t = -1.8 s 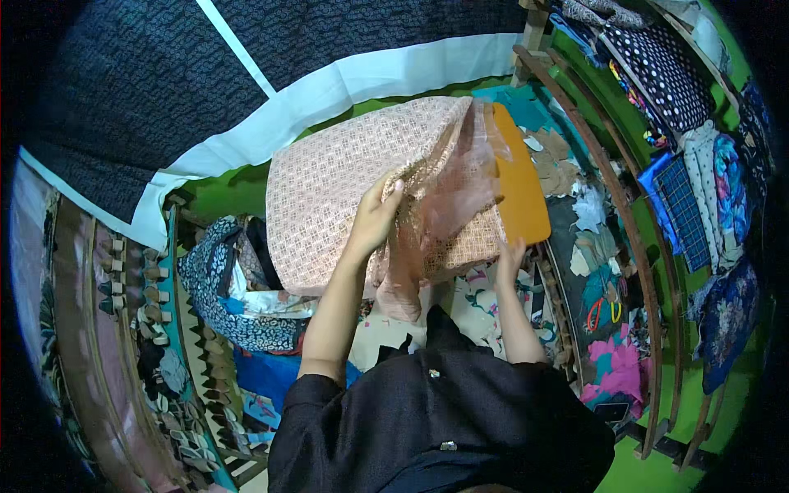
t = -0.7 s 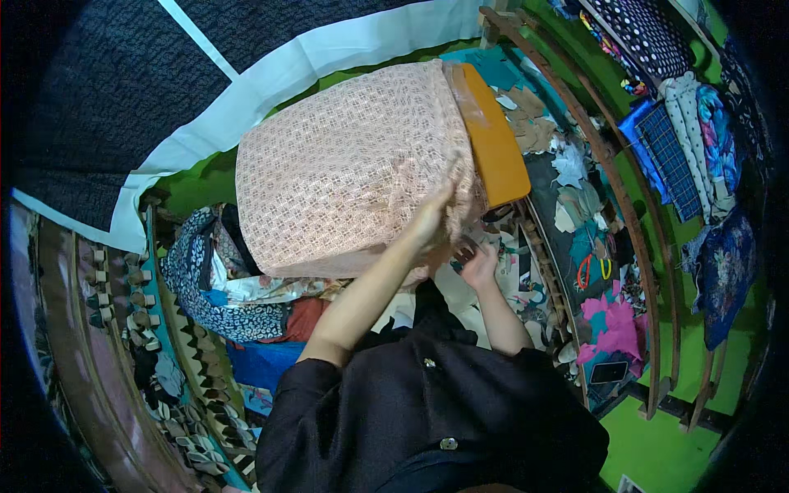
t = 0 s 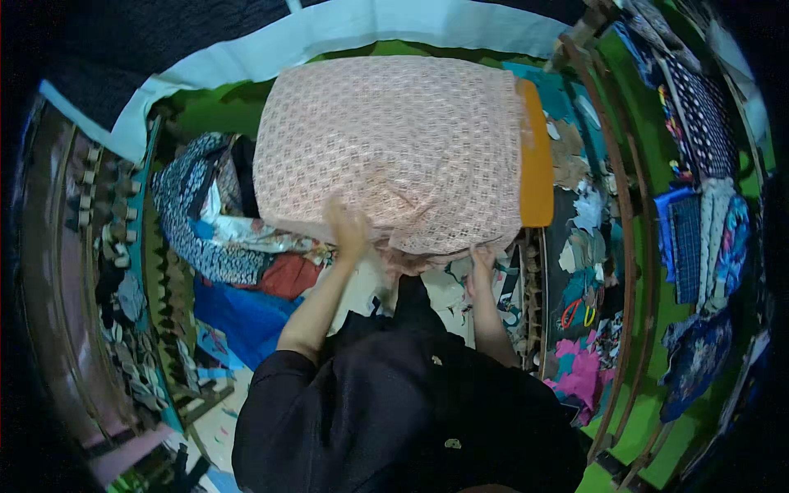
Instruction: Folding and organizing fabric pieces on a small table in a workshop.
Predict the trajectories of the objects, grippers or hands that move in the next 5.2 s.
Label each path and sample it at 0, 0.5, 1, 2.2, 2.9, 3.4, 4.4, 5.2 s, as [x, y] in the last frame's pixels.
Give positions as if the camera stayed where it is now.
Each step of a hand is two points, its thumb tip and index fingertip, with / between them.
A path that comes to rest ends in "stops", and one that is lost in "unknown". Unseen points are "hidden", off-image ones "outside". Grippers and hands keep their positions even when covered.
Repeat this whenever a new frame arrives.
pale pink lace fabric: [390, 154] [380, 167] [379, 167] [399, 137] [399, 131] [398, 132] [391, 167] [398, 241]
left hand: [360, 212]/[336, 195] [252, 204]/[255, 209] [262, 215]/[264, 218] [279, 161]/[256, 160] [414, 174]/[415, 150] [291, 159]/[254, 164] [255, 241]/[261, 240] [293, 351]/[293, 357]
right hand: [470, 249]/[480, 242] [521, 245]/[538, 242] [484, 239]/[486, 237] [517, 169]/[528, 162] [429, 174]/[431, 152] [499, 157]/[524, 153] [518, 246]/[515, 238] [492, 350]/[494, 344]

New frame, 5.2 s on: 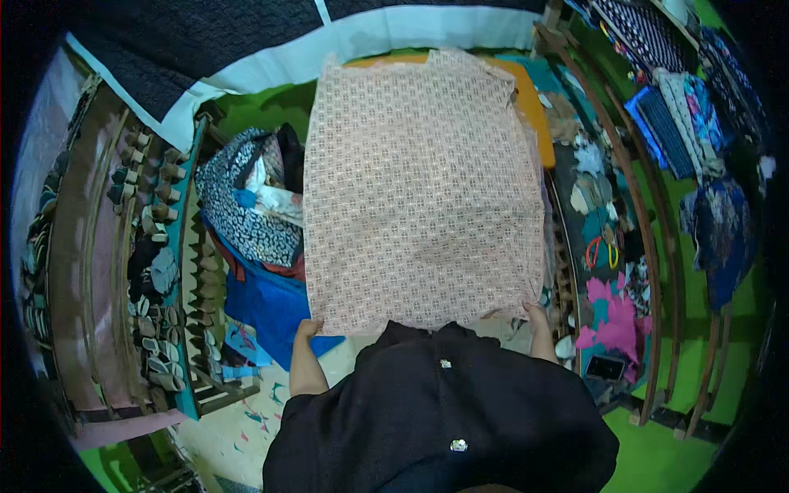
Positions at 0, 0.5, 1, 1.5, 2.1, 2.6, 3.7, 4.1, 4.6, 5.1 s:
pale pink lace fabric: [424, 197] [442, 248] [433, 288] [446, 219] [427, 72] [423, 68] [423, 100] [426, 94] [428, 95] [418, 95]
left hand: [323, 316]/[322, 325] [305, 306]/[296, 317] [243, 235]/[249, 222] [251, 135]/[251, 131] [260, 14]/[262, 16] [291, 10]/[293, 12] [332, 95]/[314, 91] [343, 60]/[340, 51] [380, 64]/[378, 56] [368, 75]/[376, 71]
right hand: [522, 301]/[524, 299] [558, 309]/[567, 293] [616, 208]/[625, 203] [617, 140]/[628, 138] [583, 9]/[597, 9] [544, 5]/[552, 5] [508, 97]/[520, 86] [504, 87]/[513, 73] [474, 68]/[477, 53] [487, 54]/[476, 42]

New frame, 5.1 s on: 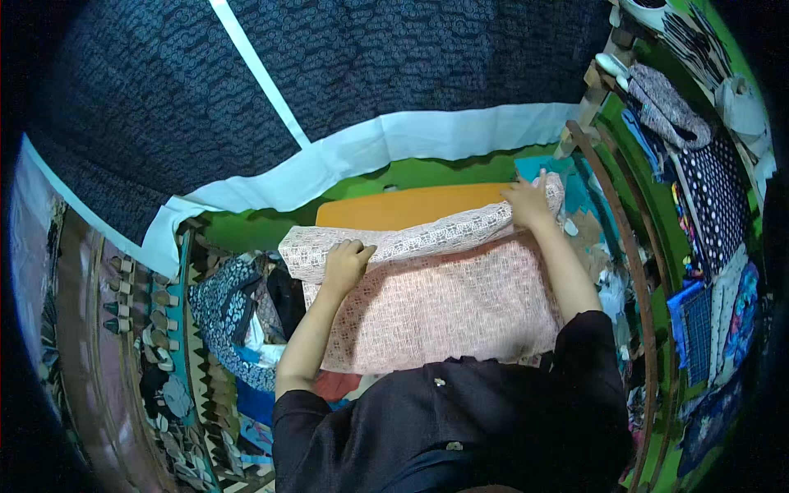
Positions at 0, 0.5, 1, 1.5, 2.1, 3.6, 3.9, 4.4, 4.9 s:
pale pink lace fabric: [429, 290] [438, 327] [442, 318] [443, 292] [438, 258] [441, 270] [445, 266] [440, 270] [436, 267]
left hand: [364, 258]/[373, 251] [388, 361]/[394, 336] [386, 343]/[395, 317] [389, 295]/[396, 267] [387, 242]/[393, 214] [325, 216]/[326, 217] [328, 213]/[313, 217] [357, 255]/[359, 242] [362, 225]/[366, 203]
right hand: [516, 210]/[502, 189] [525, 352]/[523, 321] [514, 331]/[516, 300] [511, 284]/[514, 252] [501, 231]/[505, 202] [519, 256]/[514, 227] [520, 256]/[512, 226] [517, 254]/[521, 217] [518, 212]/[507, 179]

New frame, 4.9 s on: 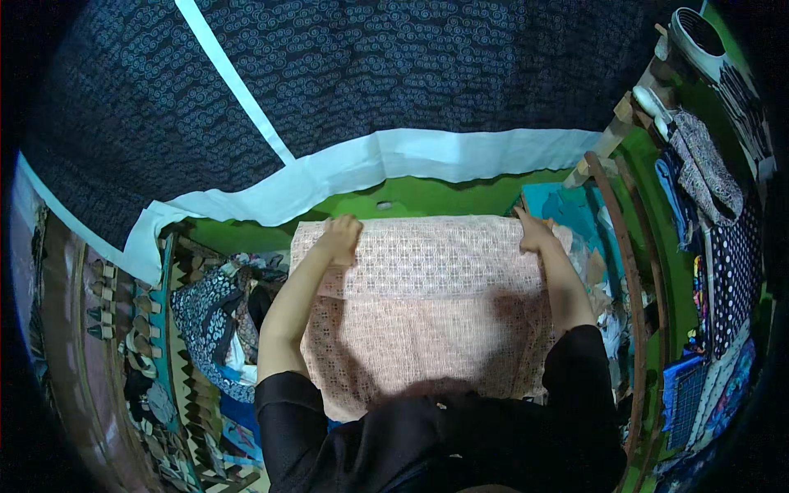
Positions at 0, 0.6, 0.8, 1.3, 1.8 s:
pale pink lace fabric: [429, 306] [438, 298] [435, 283] [427, 316] [433, 321]
left hand: [351, 253]/[358, 228] [331, 227]/[326, 215] [321, 183]/[316, 174] [330, 298]/[330, 277] [344, 281]/[340, 269]
right hand: [524, 250]/[517, 211] [552, 225]/[551, 218] [553, 191]/[551, 181] [523, 302]/[521, 274] [504, 321]/[515, 294]

